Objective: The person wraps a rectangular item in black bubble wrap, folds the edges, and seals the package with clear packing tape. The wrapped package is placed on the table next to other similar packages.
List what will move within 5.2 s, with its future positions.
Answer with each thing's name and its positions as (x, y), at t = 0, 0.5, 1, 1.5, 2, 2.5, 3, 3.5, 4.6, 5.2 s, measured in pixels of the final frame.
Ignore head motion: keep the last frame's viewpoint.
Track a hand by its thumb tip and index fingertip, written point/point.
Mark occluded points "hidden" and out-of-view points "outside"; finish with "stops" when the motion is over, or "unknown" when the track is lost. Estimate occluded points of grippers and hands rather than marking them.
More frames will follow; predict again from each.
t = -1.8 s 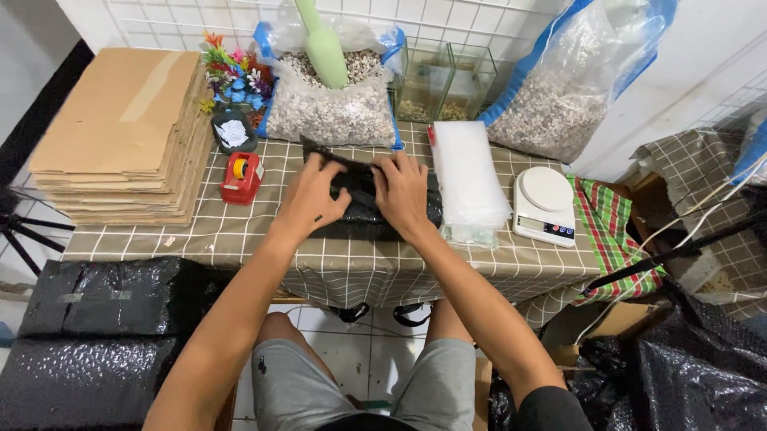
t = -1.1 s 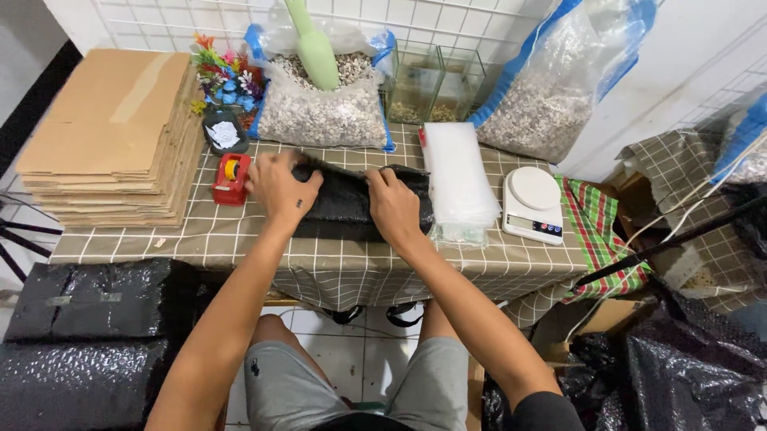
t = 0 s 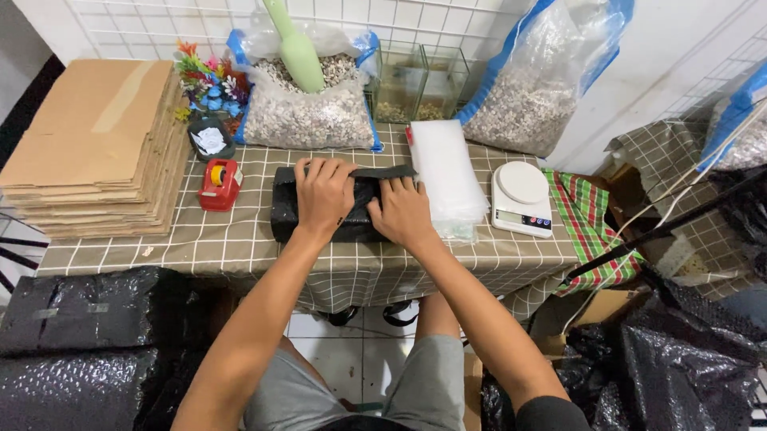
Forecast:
left hand: (348, 172)/(354, 169) (352, 188)/(355, 185) (349, 197)/(358, 194) (345, 211)/(328, 170) (346, 221)/(328, 187) (324, 199)/(323, 193) (232, 177)/(239, 165) (210, 180)/(219, 205) (209, 190)/(215, 195) (215, 204)/(214, 207)
right hand: (375, 202)/(383, 180) (384, 198)/(390, 185) (385, 195)/(380, 198) (386, 192)/(385, 198) (358, 201)/(361, 175) (357, 224)/(353, 192) stops

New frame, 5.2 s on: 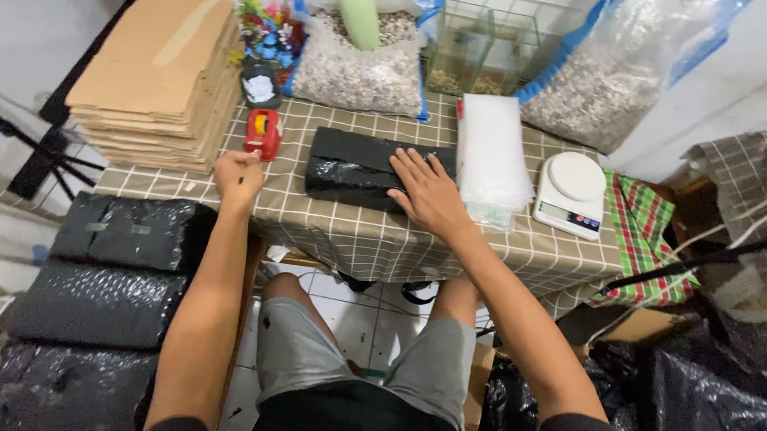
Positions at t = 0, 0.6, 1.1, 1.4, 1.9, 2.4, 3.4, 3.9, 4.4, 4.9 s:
left hand: (256, 153)/(254, 156) (382, 173)/(387, 171) (387, 173)/(388, 180) (394, 170)/(382, 175) (399, 169)/(381, 163) (392, 181)/(377, 166) (326, 161)/(325, 165) (321, 163)/(325, 176) (316, 165)/(323, 173) (316, 186)/(316, 198)
right hand: (388, 194)/(391, 159) (391, 194)/(401, 176) (391, 196)/(402, 179) (391, 197)/(407, 182) (392, 197)/(405, 181) (393, 196)/(405, 180) (440, 180)/(443, 188) (441, 186)/(445, 202) (463, 184)/(453, 206) (449, 209)/(445, 211)

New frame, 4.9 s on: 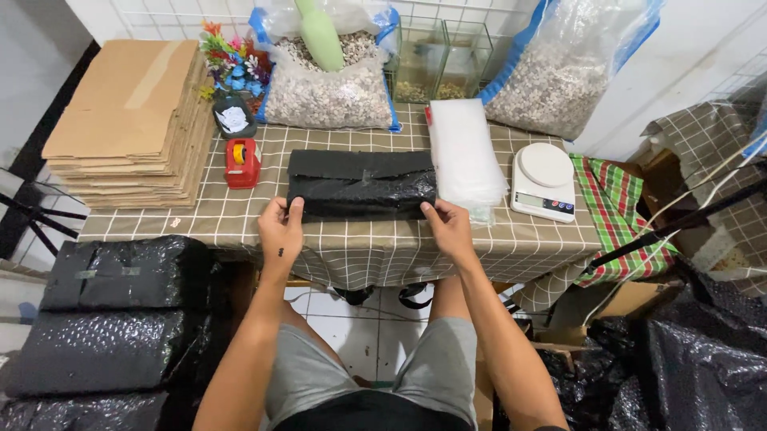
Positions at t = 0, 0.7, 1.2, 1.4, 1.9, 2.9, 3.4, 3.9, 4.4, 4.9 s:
left hand: (295, 201)/(297, 213) (299, 202)/(301, 213) (289, 200)/(292, 198) (298, 202)/(302, 209) (303, 179)/(294, 188) (310, 187)/(311, 200) (301, 194)/(308, 204) (315, 233)/(301, 212) (314, 242)/(317, 232) (351, 222)/(353, 211)
right hand: (426, 207)/(423, 210) (420, 209)/(421, 202) (441, 194)/(437, 190) (431, 196)/(425, 201) (432, 179)/(428, 190) (403, 208)/(417, 200) (413, 182)/(421, 179) (387, 198)/(426, 190) (410, 205)/(417, 189) (381, 224)/(375, 225)

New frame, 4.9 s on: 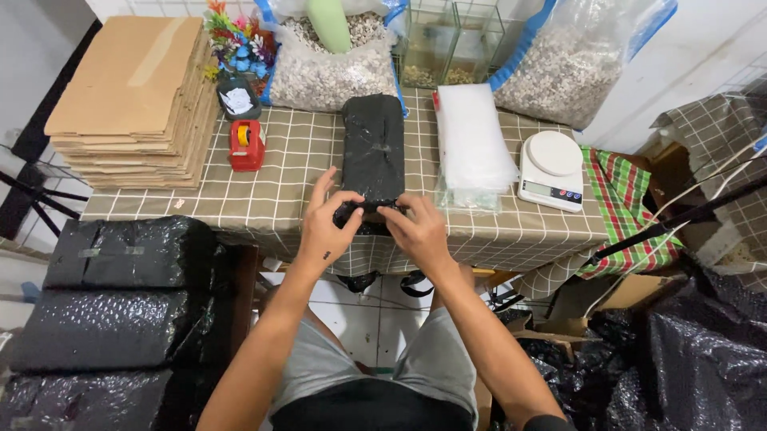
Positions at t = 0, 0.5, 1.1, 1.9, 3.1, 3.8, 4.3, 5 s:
left hand: (361, 209)/(363, 197) (363, 206)/(371, 201) (371, 207)/(379, 204) (375, 205)/(377, 200) (384, 200)/(377, 201) (365, 203)/(377, 199) (377, 203)/(375, 200) (347, 201)/(341, 188)
right hand: (390, 211)/(384, 212) (380, 210)/(385, 210) (397, 221)/(400, 215) (386, 213)/(385, 209) (395, 210)/(392, 193) (390, 206)/(389, 195) (389, 203)/(391, 195) (385, 204)/(380, 194)

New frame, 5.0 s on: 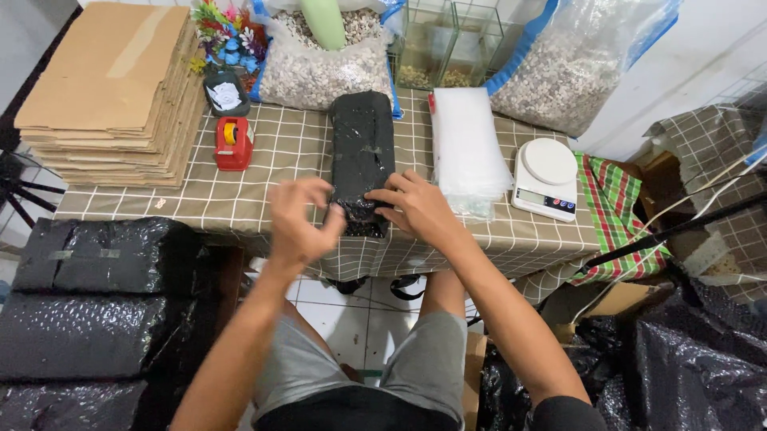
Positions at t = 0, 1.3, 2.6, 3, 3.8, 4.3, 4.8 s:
left hand: (336, 205)/(330, 191) (226, 138)/(220, 148) (372, 222)/(373, 224) (372, 214)/(368, 217) (374, 219)/(369, 224) (374, 213)/(373, 219) (374, 211)/(376, 213)
right hand: (377, 209)/(371, 198) (378, 208)/(372, 197) (383, 211)/(378, 199) (383, 213)/(377, 201) (389, 212)/(381, 202) (394, 218)/(381, 200) (387, 215)/(380, 199)

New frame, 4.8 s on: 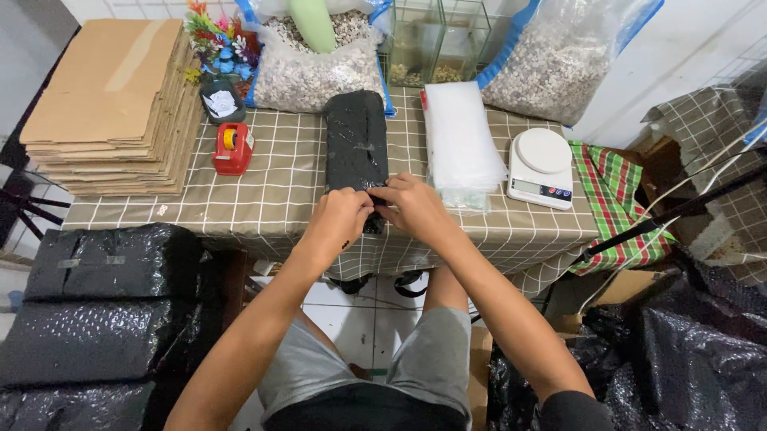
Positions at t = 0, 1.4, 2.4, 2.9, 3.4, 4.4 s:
left hand: (366, 208)/(368, 209) (359, 203)/(355, 200) (356, 204)/(356, 199) (359, 204)/(356, 199) (361, 208)/(356, 207) (358, 205)/(353, 207)
right hand: (380, 210)/(371, 195) (378, 208)/(370, 194) (373, 205)/(374, 207) (374, 211)/(376, 210) (373, 205)/(371, 204) (372, 203)/(371, 201)

